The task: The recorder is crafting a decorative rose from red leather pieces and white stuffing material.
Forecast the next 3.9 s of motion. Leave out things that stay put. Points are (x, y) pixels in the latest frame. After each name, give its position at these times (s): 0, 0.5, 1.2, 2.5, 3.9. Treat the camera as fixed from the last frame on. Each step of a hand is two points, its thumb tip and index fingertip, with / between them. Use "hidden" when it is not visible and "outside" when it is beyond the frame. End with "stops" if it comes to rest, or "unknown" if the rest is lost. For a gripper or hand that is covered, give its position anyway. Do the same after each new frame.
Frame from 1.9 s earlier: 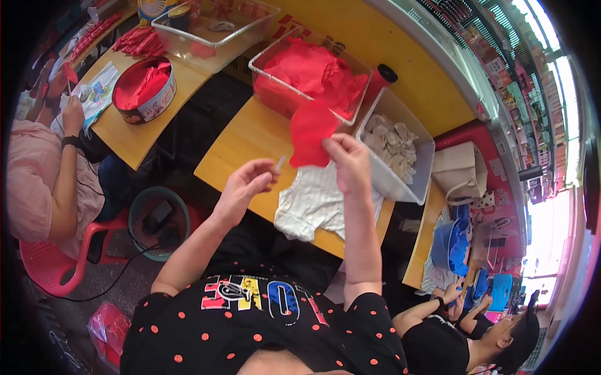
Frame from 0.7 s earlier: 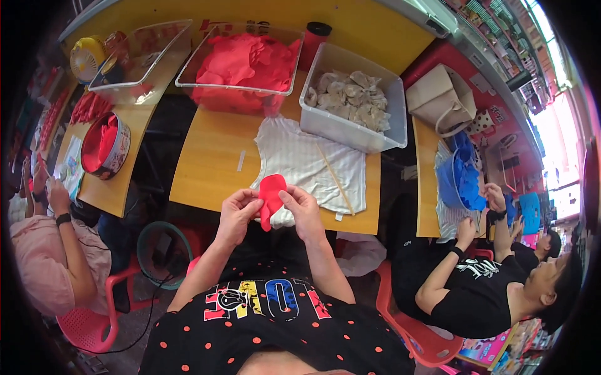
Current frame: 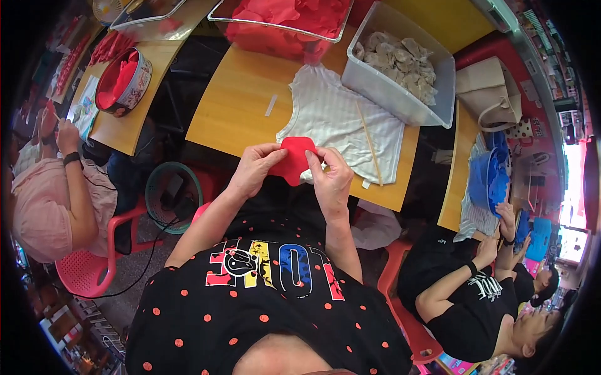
red petal-shaped leather piece: (295, 157) (296, 159) (288, 169) (292, 156) (295, 157)
left hand: (284, 150)/(291, 149) (289, 159)/(287, 161) (280, 159)/(283, 159) (285, 159)/(289, 149) (293, 159)/(294, 157)
right hand: (311, 154)/(314, 150) (314, 153)/(322, 145) (296, 163)/(301, 162) (292, 165)/(295, 162) (305, 155)/(305, 148)

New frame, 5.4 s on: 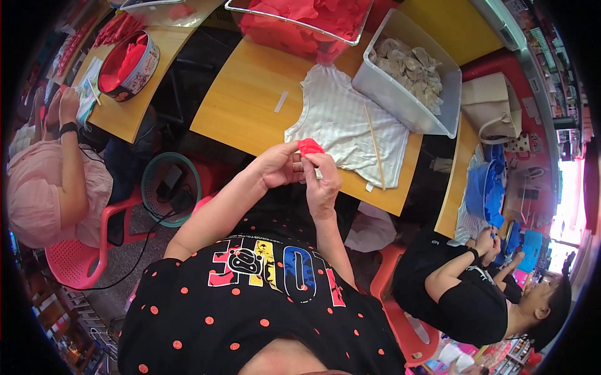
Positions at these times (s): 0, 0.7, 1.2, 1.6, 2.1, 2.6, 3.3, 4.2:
red petal-shaped leather piece: (310, 148) (309, 149) (305, 143) (302, 142) (296, 146) (291, 148) (289, 145) (291, 150)
left hand: (303, 142)/(312, 148) (306, 153)/(309, 147) (302, 149)/(302, 142) (298, 145)/(297, 141) (297, 147)/(298, 138) (293, 147)/(290, 139) (288, 147)/(292, 142) (288, 151)/(292, 148)
right hand: (307, 160)/(310, 156) (305, 165)/(308, 157) (301, 161)/(307, 150) (296, 159)/(300, 150) (292, 162)/(293, 153) (289, 162)/(291, 155) (286, 161)/(289, 154) (298, 154)/(299, 150)

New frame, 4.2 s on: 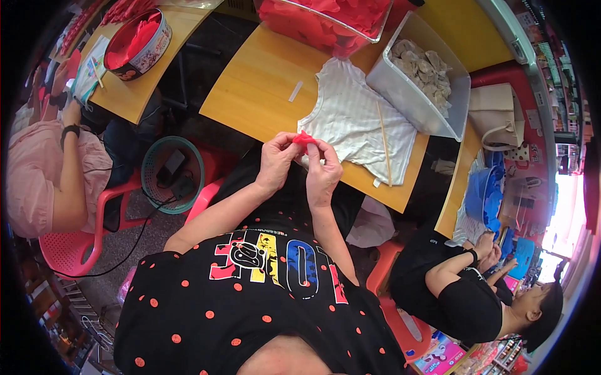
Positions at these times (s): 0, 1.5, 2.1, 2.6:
right hand: (310, 145)/(312, 141) (323, 154)/(321, 150) (317, 153)/(317, 150) (317, 146)/(313, 139)

